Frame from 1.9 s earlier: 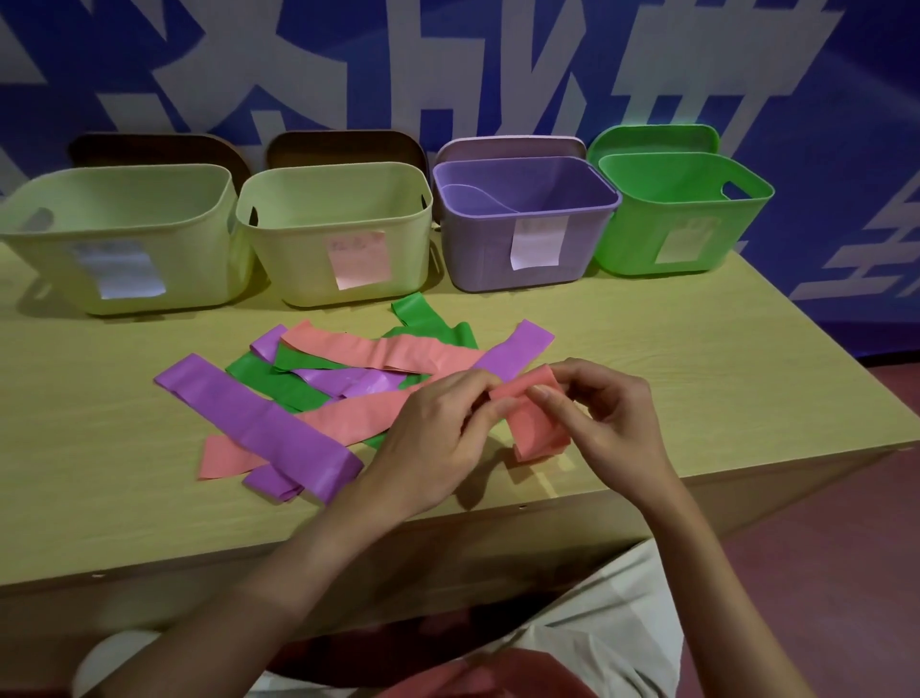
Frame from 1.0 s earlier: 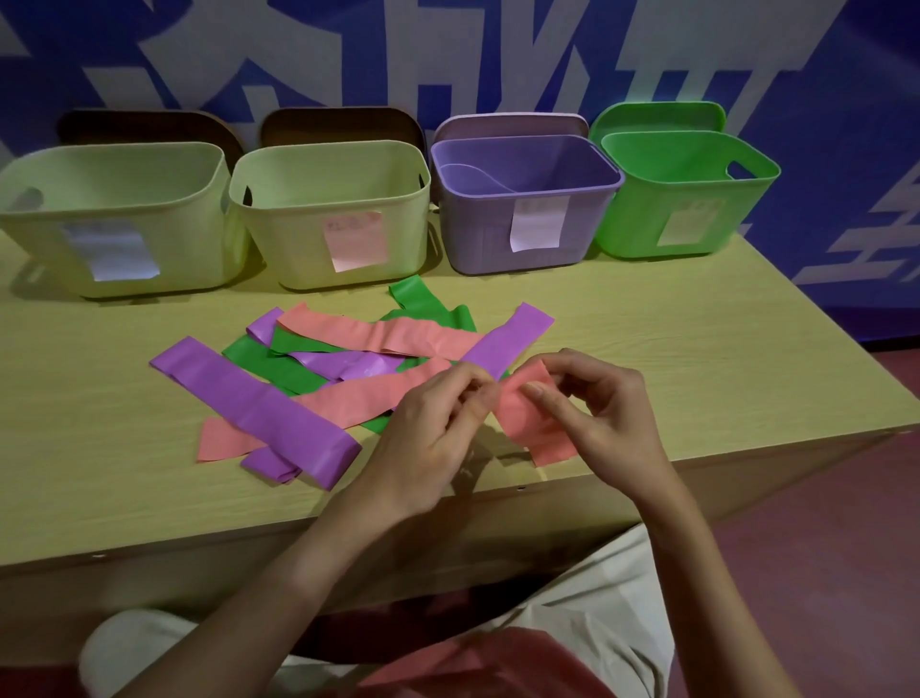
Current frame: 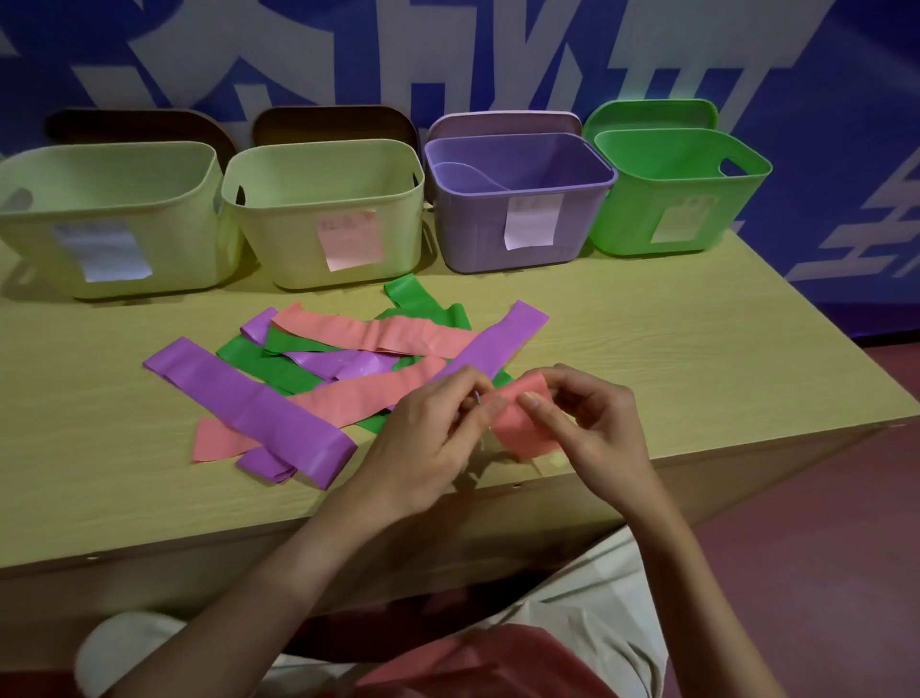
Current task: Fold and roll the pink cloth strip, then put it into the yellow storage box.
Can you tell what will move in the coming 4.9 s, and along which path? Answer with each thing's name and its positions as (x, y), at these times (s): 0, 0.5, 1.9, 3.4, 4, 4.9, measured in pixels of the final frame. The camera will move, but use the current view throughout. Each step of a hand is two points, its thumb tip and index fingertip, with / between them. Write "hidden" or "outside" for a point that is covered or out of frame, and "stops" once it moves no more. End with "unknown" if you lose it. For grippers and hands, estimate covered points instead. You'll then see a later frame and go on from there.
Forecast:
pink cloth strip: (520, 414) (521, 413) (522, 410) (524, 404) (511, 401) (505, 395)
left hand: (502, 395)/(493, 410) (491, 379)/(480, 418) (478, 352)/(469, 401) (501, 384)/(492, 402) (473, 370)/(480, 388) (477, 384)/(469, 418)
right hand: (525, 391)/(513, 384) (519, 395)/(515, 365) (528, 373)/(509, 350) (515, 373)/(521, 386) (505, 378)/(497, 355) (499, 381)/(495, 351)

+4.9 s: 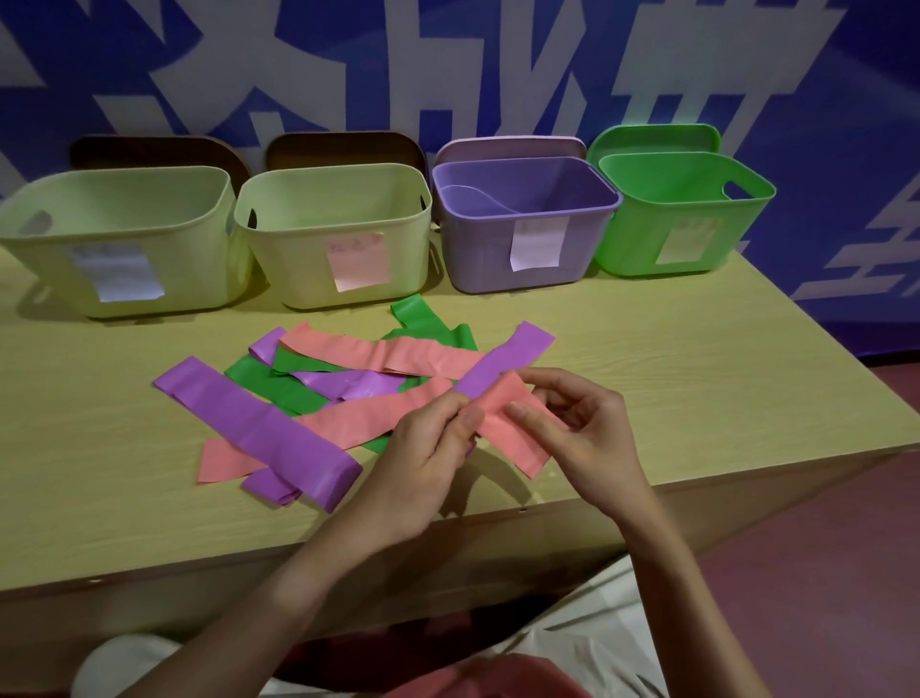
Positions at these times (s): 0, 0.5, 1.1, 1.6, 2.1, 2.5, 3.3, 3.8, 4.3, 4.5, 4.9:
pink cloth strip: (512, 420) (523, 425) (515, 398) (512, 412) (469, 384) (418, 370) (414, 322) (395, 273) (376, 148) (374, 170) (393, 232)
left hand: (484, 408)/(476, 442) (495, 411)/(495, 432) (491, 397)/(499, 416) (486, 412)/(493, 450) (460, 406)/(456, 380) (412, 386)/(410, 362) (418, 342)/(400, 327) (392, 283)/(390, 260) (377, 146)/(377, 135) (372, 174)/(366, 167) (389, 234)/(386, 225)
right hand: (507, 406)/(502, 376) (515, 406)/(519, 399) (518, 399)/(518, 366) (515, 412)/(509, 384) (464, 383)/(467, 364) (433, 359)/(439, 339) (426, 301)/(426, 305) (408, 253)/(405, 255) (384, 115)/(381, 127) (413, 147)/(412, 149) (419, 177)/(419, 182)

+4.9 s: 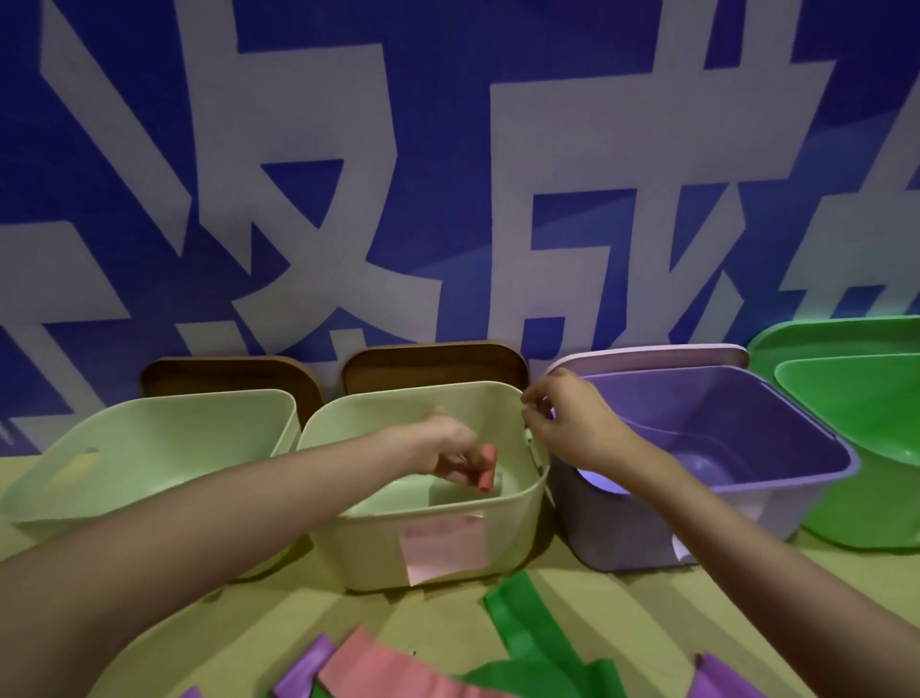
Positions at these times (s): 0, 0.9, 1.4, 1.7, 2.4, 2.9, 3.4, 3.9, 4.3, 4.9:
pink cloth strip: (410, 679) (410, 679) (410, 679) (410, 679) (458, 692) (481, 555) (395, 561) (470, 668) (513, 696) outside
left hand: (481, 465)/(477, 457) (478, 428)/(466, 436) (427, 467)/(430, 466) outside (337, 623)/(330, 626) (344, 473)/(364, 475) (156, 436)/(184, 425) (229, 607)/(234, 596) outside/(305, 683) outside
right hand: (526, 402)/(523, 403) (520, 382)/(531, 392) (537, 550)/(548, 503) outside outside outside/(484, 582) outside outside outside outside

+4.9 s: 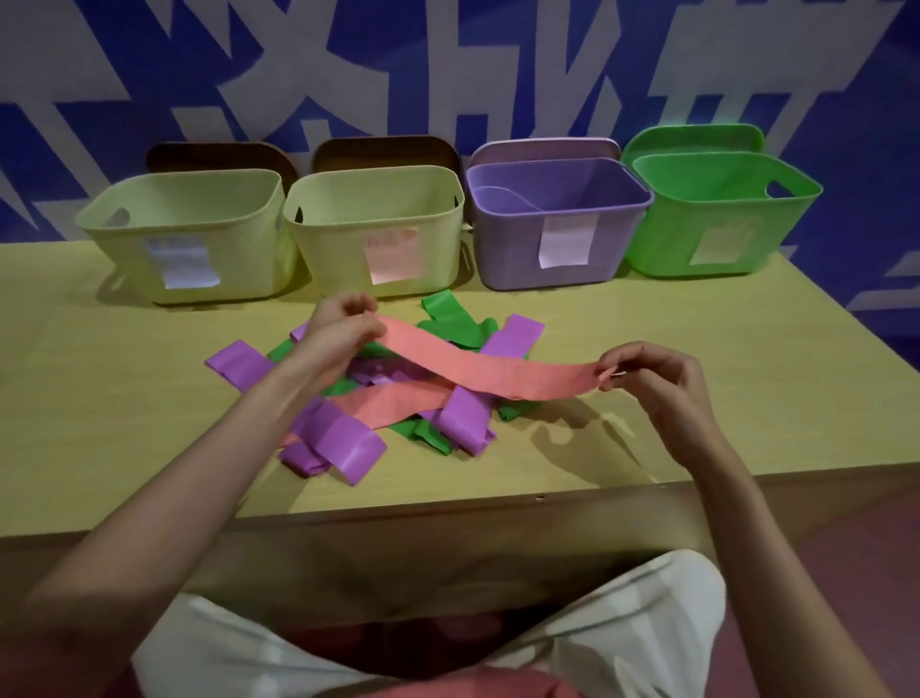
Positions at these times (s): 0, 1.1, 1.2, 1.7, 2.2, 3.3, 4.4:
pink cloth strip: (486, 374) (578, 373) (581, 374) (579, 370) (580, 372) (578, 366) (578, 362)
left hand: (381, 332)/(379, 311) (577, 311)/(586, 309) (580, 348)/(586, 343) (587, 461)/(576, 451) (578, 457)/(575, 458) (572, 480)/(570, 429) (572, 444)/(572, 439)
right hand: (607, 380)/(598, 369) (599, 455)/(598, 447) (598, 456)/(598, 448) (602, 462)/(601, 453) (618, 470)/(606, 451) (602, 459)/(597, 414) (605, 458)/(593, 419)

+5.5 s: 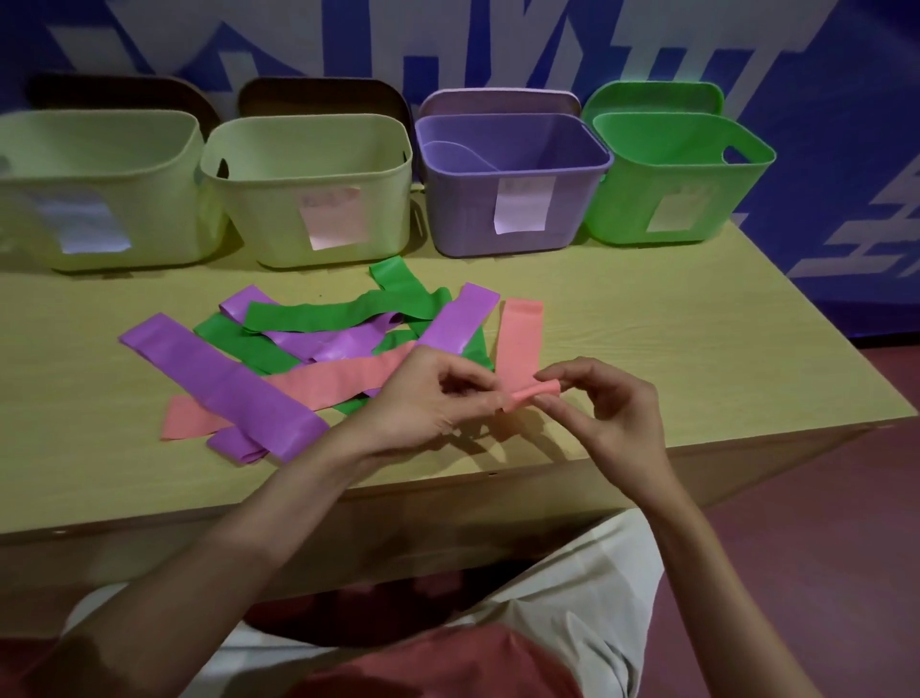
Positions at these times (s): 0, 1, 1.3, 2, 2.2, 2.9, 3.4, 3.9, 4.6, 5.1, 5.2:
pink cloth strip: (519, 357) (479, 368) (477, 372) (466, 375) (474, 382) (473, 391) (476, 393) (470, 394) (473, 395) (485, 404) (490, 405)
left hand: (506, 404)/(515, 392) (455, 359)/(465, 343) (443, 362)/(461, 348) (442, 356)/(460, 349) (445, 353)/(465, 364) (448, 370)/(446, 404) (452, 375)/(454, 387) (442, 365)/(439, 410) (450, 370)/(458, 399) (452, 376)/(466, 398) (456, 382)/(465, 392)
right hand: (536, 396)/(537, 374) (479, 367)/(484, 341) (475, 361)/(477, 329) (473, 367)/(477, 338) (478, 366)/(474, 339) (480, 379)/(477, 339) (485, 375)/(475, 366) (480, 384)/(471, 369) (479, 390)/(482, 354) (487, 389)/(485, 374) (491, 386)/(489, 372)

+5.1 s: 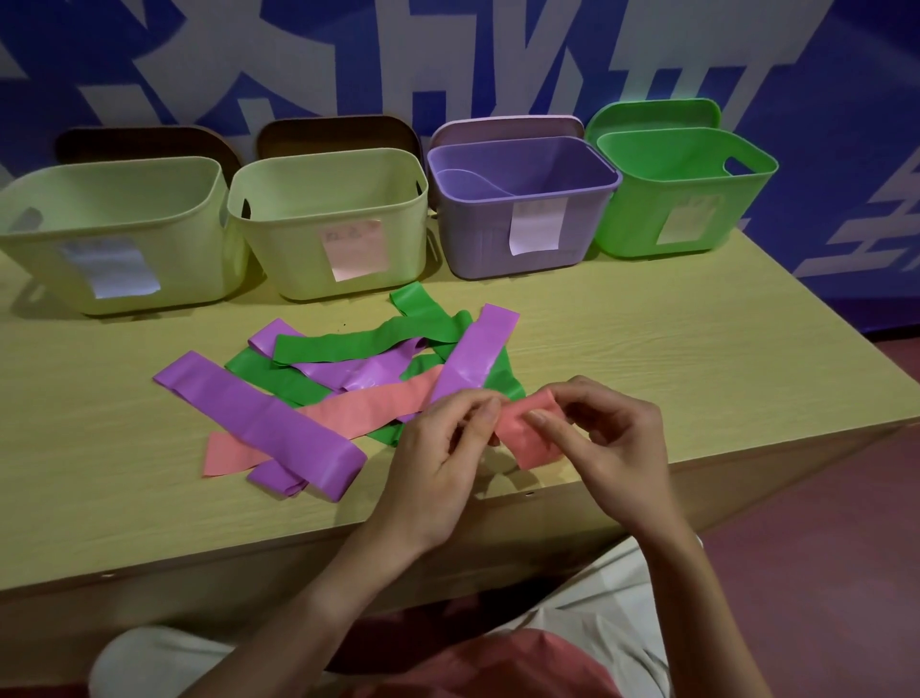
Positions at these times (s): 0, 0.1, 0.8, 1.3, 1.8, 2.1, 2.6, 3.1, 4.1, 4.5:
pink cloth strip: (529, 427) (534, 428) (532, 425) (521, 422) (527, 426) (524, 430) (523, 428) (524, 425) (550, 401) (562, 408)
left hand: (498, 402)/(507, 422) (501, 408)/(506, 416) (500, 403)/(500, 444) (498, 398)/(501, 420) (499, 391)/(493, 440) (505, 408)/(493, 430) (492, 388)/(492, 437) (503, 392)/(490, 430) (504, 350)/(500, 403) (520, 356)/(520, 413)
right hand: (530, 413)/(526, 397) (535, 410)/(530, 395) (538, 416)/(534, 400) (528, 413)/(524, 391) (531, 405)/(523, 393) (528, 407)/(520, 401) (532, 410)/(516, 393) (522, 414)/(514, 396) (538, 368)/(545, 332) (544, 374)/(546, 358)

